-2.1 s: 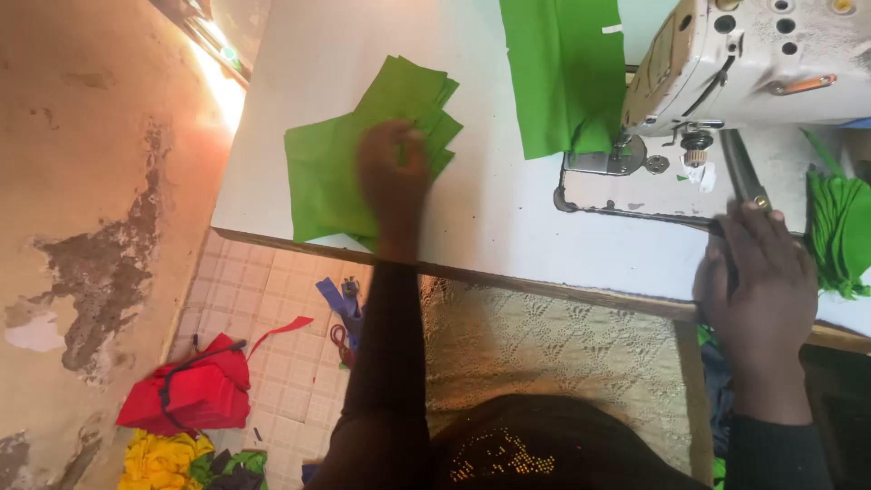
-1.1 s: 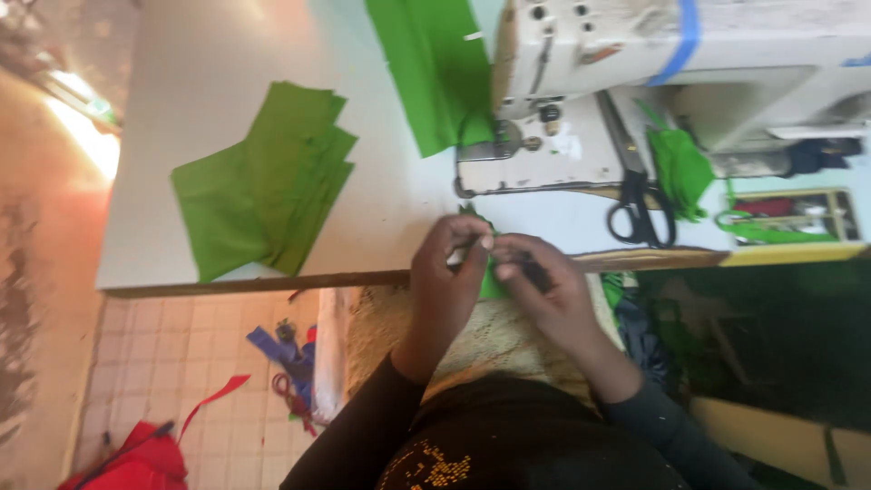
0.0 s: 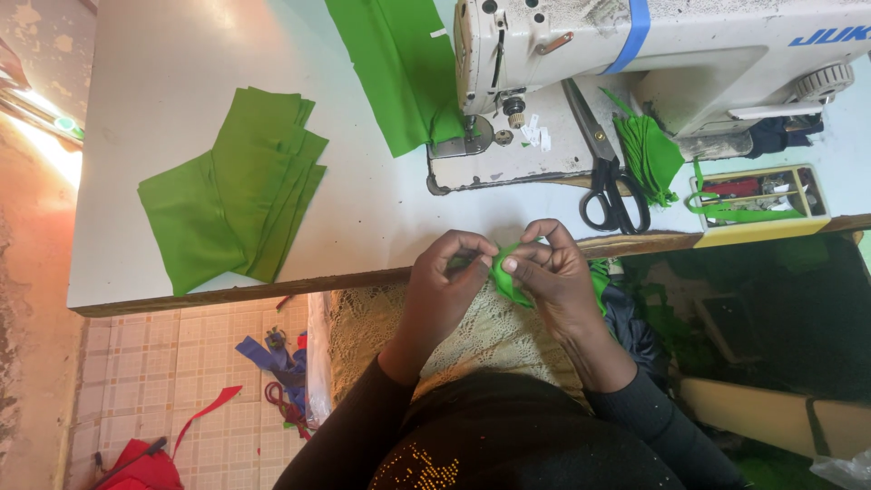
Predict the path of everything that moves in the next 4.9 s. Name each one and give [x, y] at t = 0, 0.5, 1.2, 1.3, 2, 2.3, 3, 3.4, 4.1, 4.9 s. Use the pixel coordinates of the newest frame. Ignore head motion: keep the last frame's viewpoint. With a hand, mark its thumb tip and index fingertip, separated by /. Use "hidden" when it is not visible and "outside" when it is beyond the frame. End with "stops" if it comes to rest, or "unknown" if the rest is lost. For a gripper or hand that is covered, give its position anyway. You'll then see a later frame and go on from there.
green fabric panel: [508, 275] [514, 274] [484, 239] [478, 228] [459, 224] [455, 248] [452, 260] [454, 254] [463, 255] [447, 247]
small green fabric triangle: hidden hidden hidden hidden hidden hidden hidden hidden [663, 157] [538, 211]
left hand: [489, 257]/[493, 249] [499, 256]/[498, 255] [418, 222]/[422, 223] [391, 215]/[399, 215] [441, 213]/[472, 195] [455, 220]/[476, 203] [482, 211]/[492, 177] [510, 243]/[492, 176] [503, 231]/[489, 181] [525, 215]/[527, 199]
right hand: [504, 259]/[528, 239] [514, 255]/[547, 246] [553, 220]/[542, 224] [560, 208]/[552, 213] [451, 294]/[451, 279] [474, 315]/[453, 308] [472, 291]/[470, 284] [487, 346]/[476, 310] [669, 187]/[668, 184] [565, 211]/[568, 186]

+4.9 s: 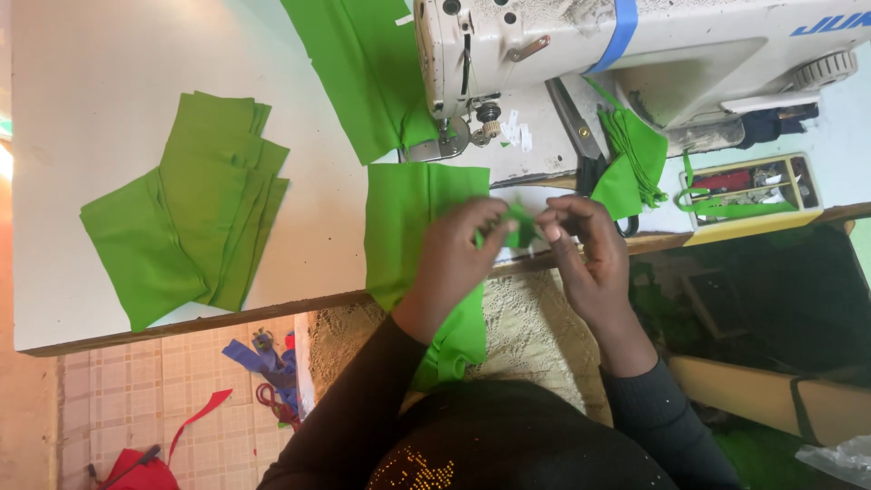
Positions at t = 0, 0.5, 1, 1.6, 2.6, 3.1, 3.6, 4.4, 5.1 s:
green fabric panel: [425, 265] [437, 269] [437, 268] [439, 270] [423, 252] [421, 239] [416, 220] [397, 199] [401, 202]
small green fabric triangle: [520, 225] [464, 185] [463, 183] [466, 185] [445, 164] [442, 152] hidden hidden hidden
small white label: hidden hidden hidden hidden hidden hidden hidden [508, 135] [468, 225]
left hand: [507, 227]/[508, 210] [448, 173]/[436, 172] [445, 176]/[436, 175] [474, 201]/[472, 172] [455, 179]/[440, 146] [451, 175]/[438, 141] [451, 157]/[430, 108] [446, 207]/[454, 194] [466, 222]/[466, 216]
right hand: [549, 226]/[552, 198] [484, 222]/[491, 210] [473, 222]/[476, 216] [479, 226]/[481, 219] [717, 121]/[723, 103] [697, 151]/[690, 135] [563, 163]/[559, 151] [510, 133]/[512, 129] [479, 227]/[484, 220]

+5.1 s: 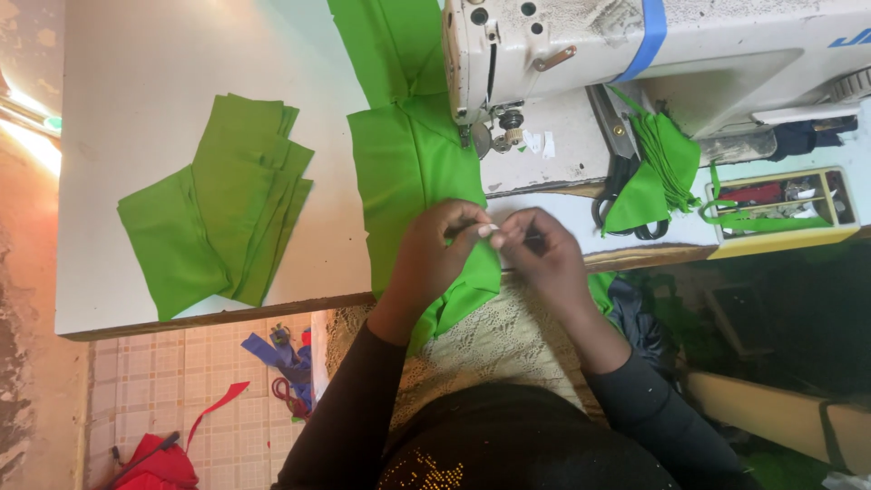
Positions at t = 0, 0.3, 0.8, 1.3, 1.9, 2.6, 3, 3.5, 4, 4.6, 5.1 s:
green fabric panel: [422, 207] [421, 215] [422, 212] [413, 159] [412, 152] [410, 148] [410, 148] [410, 148] [410, 148] [410, 139] [407, 106]
small green fabric triangle: [638, 203] [638, 203] [638, 203] [638, 203] [638, 203] [589, 211] [501, 243] [459, 226] [471, 225] [469, 219] [458, 181]
small white label: [487, 231] [482, 221] [481, 215] [459, 144] [454, 130] stops
left hand: [485, 228]/[486, 222] [473, 223]/[470, 218] [475, 215]/[453, 194] [456, 148]/[436, 119] [477, 231]/[479, 196] [538, 273]/[533, 210] [486, 247]/[491, 236] [451, 245]/[435, 248] [470, 233]/[477, 220] [476, 228]/[473, 215] [465, 191]/[462, 176]
right hand: [498, 233]/[502, 227] [472, 295]/[473, 270] [473, 303]/[469, 278] [465, 233]/[459, 206] [569, 251]/[564, 250] [594, 218]/[598, 210] [522, 228]/[511, 222] [471, 195]/[466, 191] [483, 196]/[482, 188] [495, 202]/[473, 188] [502, 171]/[471, 154]

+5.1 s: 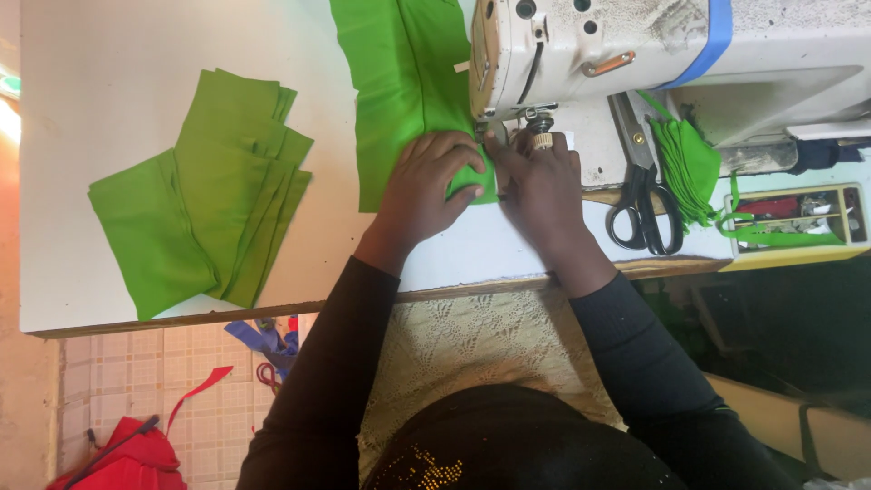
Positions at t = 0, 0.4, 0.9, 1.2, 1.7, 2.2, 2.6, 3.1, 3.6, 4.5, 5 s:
green fabric panel: [419, 93] [415, 73] [409, 78] [398, 75] [404, 70] stops
green fabric panel: [147, 234] [147, 234] [147, 234] [147, 234] [152, 217] [162, 210] [146, 228] [492, 279] [543, 340] [557, 347] [546, 354]
small green fabric triangle: [474, 180] [469, 148] [469, 143] [454, 120] stops
left hand: [478, 189]/[477, 173] [476, 159]/[471, 145] [475, 167]/[472, 107] [426, 131]/[411, 92] [110, 226]/[108, 229] [123, 214]/[116, 226] [60, 248]/[81, 240] [442, 258]/[446, 260] [505, 306]/[506, 304] [530, 339]/[529, 334] [540, 327]/[534, 325]
right hand: [518, 168]/[486, 148] [780, 137]/[779, 119] [773, 155]/[756, 145] [607, 209]/[586, 210] [503, 237]/[488, 224] [496, 241]/[491, 228] [500, 240]/[493, 229] [532, 249]/[509, 233] [556, 284]/[545, 279] [597, 348]/[591, 347] [552, 356]/[550, 341]

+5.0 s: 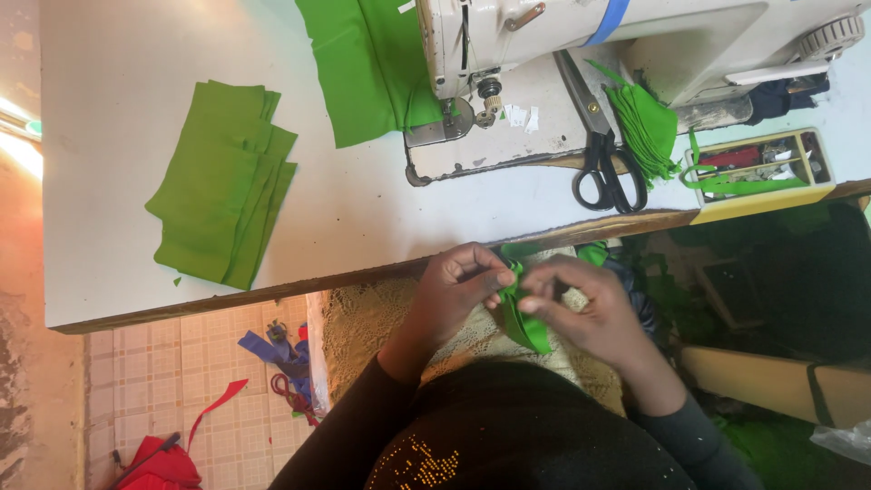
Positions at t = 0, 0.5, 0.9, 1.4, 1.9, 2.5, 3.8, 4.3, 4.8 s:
green fabric panel: [520, 306] [461, 178] [427, 248] [439, 243] [437, 243] [437, 245] [439, 246] [435, 244] [431, 230]
small green fabric triangle: hidden hidden hidden hidden [651, 123] [643, 116] [477, 170] [478, 166] [453, 143]
left hand: [508, 276]/[505, 278] [322, 177]/[349, 170] [366, 249]/[358, 255] [473, 203]/[475, 169] [473, 202]/[475, 169] [472, 204]/[474, 169] [466, 151]/[464, 144] [485, 177]/[481, 151] [463, 159]/[445, 123]
right hand: [523, 305]/[520, 290] [607, 199]/[587, 200] [506, 271]/[495, 271] [544, 244]/[536, 240] [664, 163]/[668, 147] [653, 110]/[660, 100] [484, 207]/[488, 198] [483, 199]/[487, 189] [709, 86]/[721, 66]

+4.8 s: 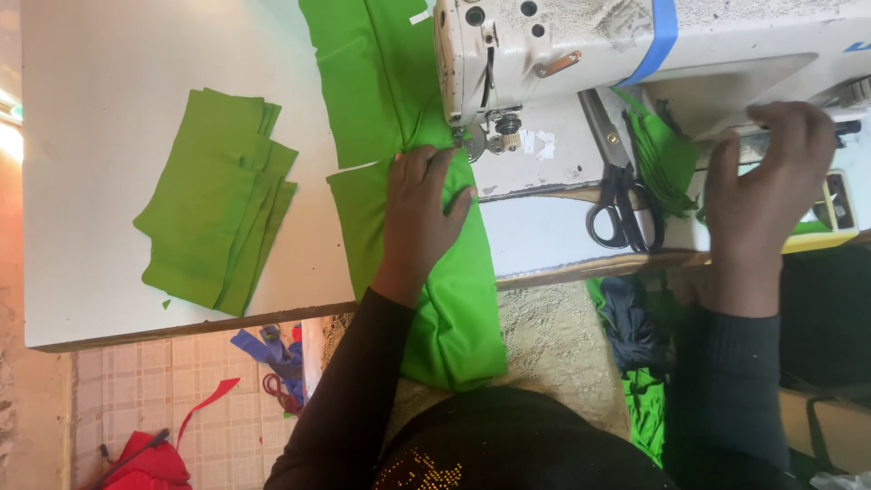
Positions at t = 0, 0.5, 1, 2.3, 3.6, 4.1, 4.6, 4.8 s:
green fabric panel: [433, 265] [428, 247] [427, 246] [410, 218] [406, 219] [402, 180] [398, 134] [396, 135]
small green fabric triangle: [460, 174] [448, 147] [446, 144] hidden hidden hidden hidden hidden
small white label: hidden hidden hidden [542, 145] [472, 221] [464, 177] hidden hidden
left hand: [470, 190]/[452, 153] [465, 155]/[448, 115] [467, 157]/[446, 113] [468, 219]/[465, 187] [464, 219]/[449, 201] [456, 175]/[436, 140] [432, 133]/[416, 86] [458, 197]/[456, 164]
right hand: [736, 134]/[753, 116] [744, 152]/[743, 129] [670, 166]/[674, 143] [552, 145]/[555, 138] [470, 303]/[466, 273] [463, 287]/[460, 260] [514, 203]/[500, 184] [647, 146]/[660, 126]

